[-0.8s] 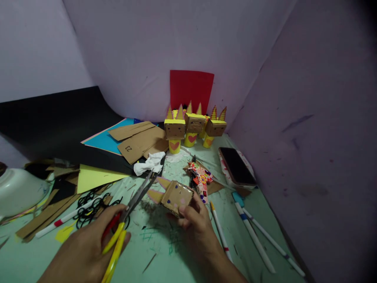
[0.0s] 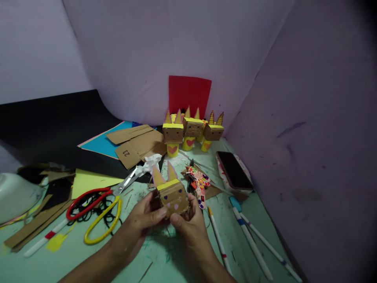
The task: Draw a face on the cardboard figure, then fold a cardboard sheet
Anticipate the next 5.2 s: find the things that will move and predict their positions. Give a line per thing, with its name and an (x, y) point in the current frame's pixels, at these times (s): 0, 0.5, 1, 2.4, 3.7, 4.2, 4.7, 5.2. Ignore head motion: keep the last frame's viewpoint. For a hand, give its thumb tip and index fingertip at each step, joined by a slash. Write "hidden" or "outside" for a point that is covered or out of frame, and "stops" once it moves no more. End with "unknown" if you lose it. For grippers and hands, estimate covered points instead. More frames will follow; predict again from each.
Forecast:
cardboard animal head with blue eyes and pink cheeks: (173, 198) (167, 195) (170, 200) (168, 202) (167, 201) (156, 191) (162, 197) (165, 203)
left hand: (168, 206)/(171, 191) (167, 205)/(161, 185) (167, 212)/(157, 187) (163, 201)/(164, 189) (161, 201)/(163, 189) (147, 189)/(148, 186) (157, 197)/(161, 186) (168, 209)/(159, 190)
right hand: (169, 217)/(181, 198) (184, 205)/(179, 208) (182, 204)/(178, 206) (185, 214)/(181, 216) (180, 220)/(178, 221) (171, 259)/(180, 261) (187, 208)/(187, 223) (180, 209)/(176, 210)

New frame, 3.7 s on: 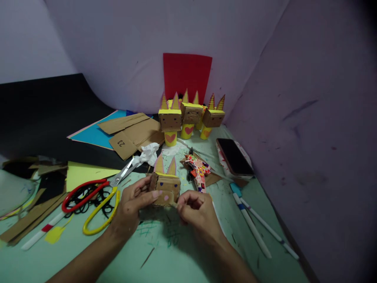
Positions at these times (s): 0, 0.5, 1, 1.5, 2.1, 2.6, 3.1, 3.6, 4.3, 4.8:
cardboard animal head with blue eyes and pink cheeks: (166, 190) (154, 180) (161, 186) (164, 192) (164, 193) (163, 191) (164, 192) (160, 186) (157, 181) (161, 178)
left hand: (160, 191)/(161, 178) (145, 179)/(145, 176) (155, 187)/(159, 176) (168, 198)/(157, 180) (165, 202)/(152, 179) (168, 200)/(156, 179) (165, 202)/(153, 181) (160, 189)/(154, 177) (153, 184)/(150, 174) (158, 180)/(158, 182)
right hand: (180, 208)/(178, 210) (172, 247)/(181, 249) (187, 197)/(188, 211) (180, 198)/(176, 199) (180, 197)/(177, 201) (179, 195)/(176, 198) (181, 196)/(177, 198) (194, 189)/(187, 187) (199, 182)/(192, 173) (136, 238)/(123, 232)

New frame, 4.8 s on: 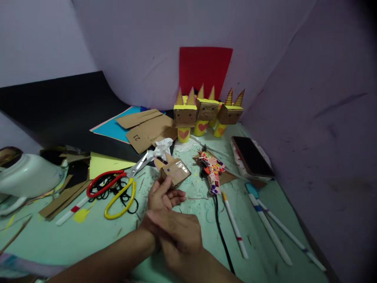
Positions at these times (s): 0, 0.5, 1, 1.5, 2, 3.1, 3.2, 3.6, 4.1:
cardboard animal head with blue eyes and pink cheeks: (176, 172) (175, 172) (182, 182) (182, 185) (183, 187) (182, 187) (182, 188) (185, 188) (187, 191)
left hand: (173, 174)/(172, 176) (177, 177)/(172, 172) (185, 189)/(169, 172) (185, 192)/(169, 172) (185, 195)/(171, 174) (182, 199)/(166, 173) (182, 199)/(166, 173) (185, 198)/(168, 174) (184, 194)/(173, 175)
right hand: (155, 226)/(145, 218) (158, 233)/(146, 212) (203, 188)/(197, 185) (200, 189)/(194, 191) (200, 191)/(194, 195) (199, 192)/(194, 196) (200, 192)/(195, 197) (203, 195)/(198, 202) (203, 196)/(201, 205)

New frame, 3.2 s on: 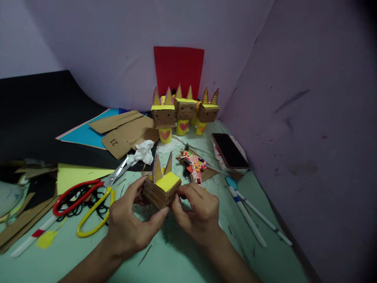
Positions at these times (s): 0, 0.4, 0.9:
left hand: (162, 203)/(145, 178) (164, 201)/(148, 179) (161, 199)/(153, 179)
right hand: (179, 194)/(175, 199) (182, 196)/(177, 204) (181, 197)/(179, 207)

